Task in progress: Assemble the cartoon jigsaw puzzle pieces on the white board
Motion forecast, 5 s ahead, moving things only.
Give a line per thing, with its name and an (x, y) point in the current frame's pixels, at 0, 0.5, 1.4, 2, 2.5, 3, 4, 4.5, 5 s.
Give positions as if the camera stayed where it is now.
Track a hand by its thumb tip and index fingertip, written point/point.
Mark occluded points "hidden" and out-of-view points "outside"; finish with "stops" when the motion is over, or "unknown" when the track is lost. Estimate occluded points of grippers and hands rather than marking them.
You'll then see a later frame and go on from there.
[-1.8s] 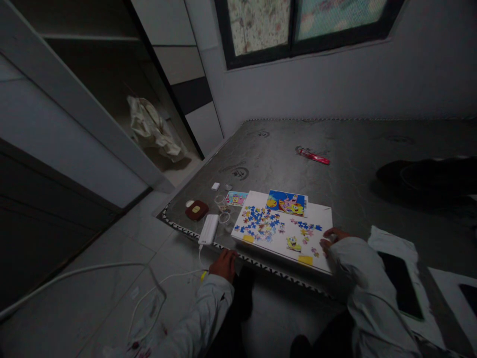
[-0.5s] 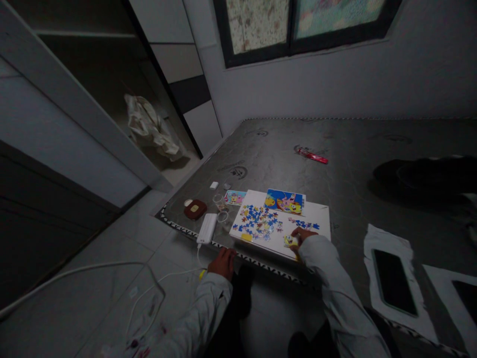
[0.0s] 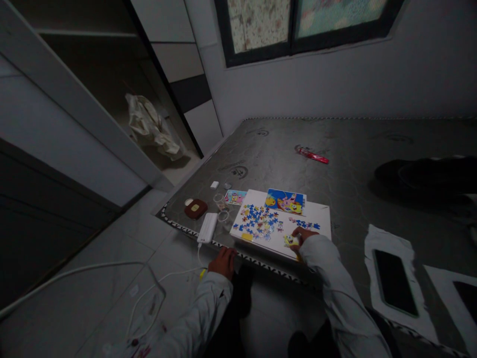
small jigsaw puzzle piece: (294, 239) (293, 238) (294, 239) (316, 235) (326, 242) (325, 247) (324, 249) (317, 246) (307, 238)
right hand: (293, 246)/(294, 236) (293, 247)/(292, 236) (293, 247)/(294, 236) (312, 242)/(310, 234) (322, 249)/(320, 243) (324, 255)/(323, 247) (324, 255)/(324, 248) (319, 248)/(317, 244) (309, 237)/(305, 237)

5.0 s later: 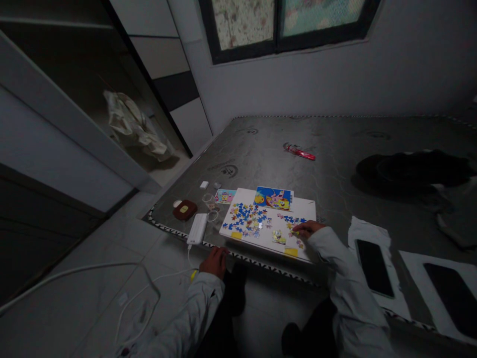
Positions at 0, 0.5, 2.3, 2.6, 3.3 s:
small jigsaw puzzle piece: (294, 233) (280, 227) hidden hidden (300, 240)
right hand: (297, 232)/(293, 232) (281, 226)/(278, 224) unknown

